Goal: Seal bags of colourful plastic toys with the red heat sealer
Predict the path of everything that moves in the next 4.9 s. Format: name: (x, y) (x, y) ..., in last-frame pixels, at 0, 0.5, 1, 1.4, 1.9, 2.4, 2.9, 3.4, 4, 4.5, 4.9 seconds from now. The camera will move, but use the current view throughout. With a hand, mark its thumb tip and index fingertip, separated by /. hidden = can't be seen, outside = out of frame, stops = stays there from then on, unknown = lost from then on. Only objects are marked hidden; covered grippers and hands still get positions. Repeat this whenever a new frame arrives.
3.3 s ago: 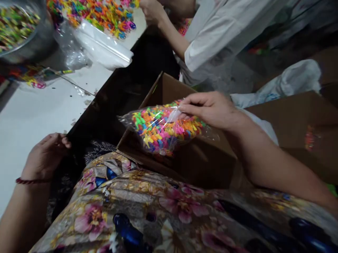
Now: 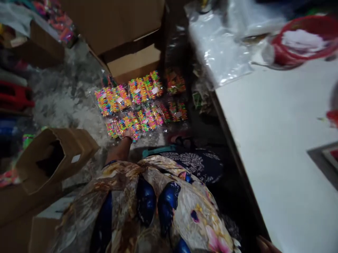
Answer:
clear bag of colourful plastic toys: (114, 100) (114, 100) (110, 103) (169, 129) (316, 223) (266, 204) (251, 197) (270, 224) (298, 241) (289, 222) (285, 213)

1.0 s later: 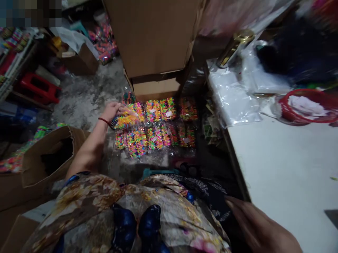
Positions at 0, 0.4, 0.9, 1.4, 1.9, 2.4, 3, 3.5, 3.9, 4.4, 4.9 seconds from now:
clear bag of colourful plastic toys: (128, 115) (183, 154) outside outside (263, 252) outside outside outside outside outside outside
left hand: (123, 102)/(122, 107) (177, 145)/(171, 136) unknown
right hand: (234, 209)/(224, 200) (257, 239)/(255, 179) unknown

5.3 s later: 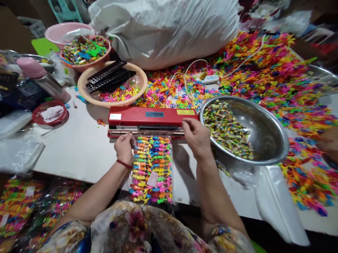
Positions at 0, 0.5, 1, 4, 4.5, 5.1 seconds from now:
clear bag of colourful plastic toys: (152, 169) (153, 168) (153, 168) (48, 159) stops
left hand: (133, 133)/(131, 136) (133, 134)/(131, 136) (132, 145)/(127, 145) unknown
right hand: (182, 123)/(178, 122) (161, 120)/(163, 122) (159, 131)/(161, 134) (49, 193)/(58, 182) outside unknown

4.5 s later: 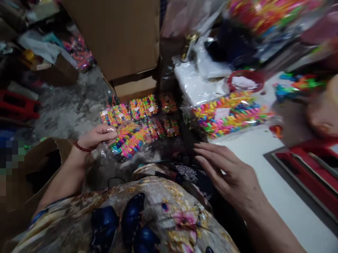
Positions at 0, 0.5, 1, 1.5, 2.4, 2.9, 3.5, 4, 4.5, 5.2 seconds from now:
clear bag of colourful plastic toys: (129, 139) hidden outside outside (286, 240) (283, 230) (310, 248) outside (300, 240) outside

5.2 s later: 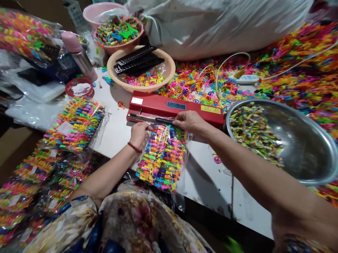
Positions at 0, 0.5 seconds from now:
left hand: (149, 125)/(148, 127) (154, 117)/(156, 117)

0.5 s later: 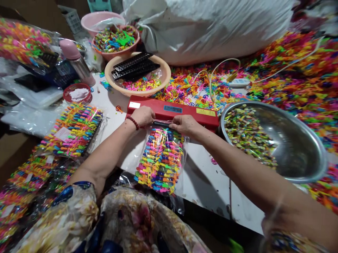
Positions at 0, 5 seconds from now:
clear bag of colourful plastic toys: (160, 160) (40, 120)

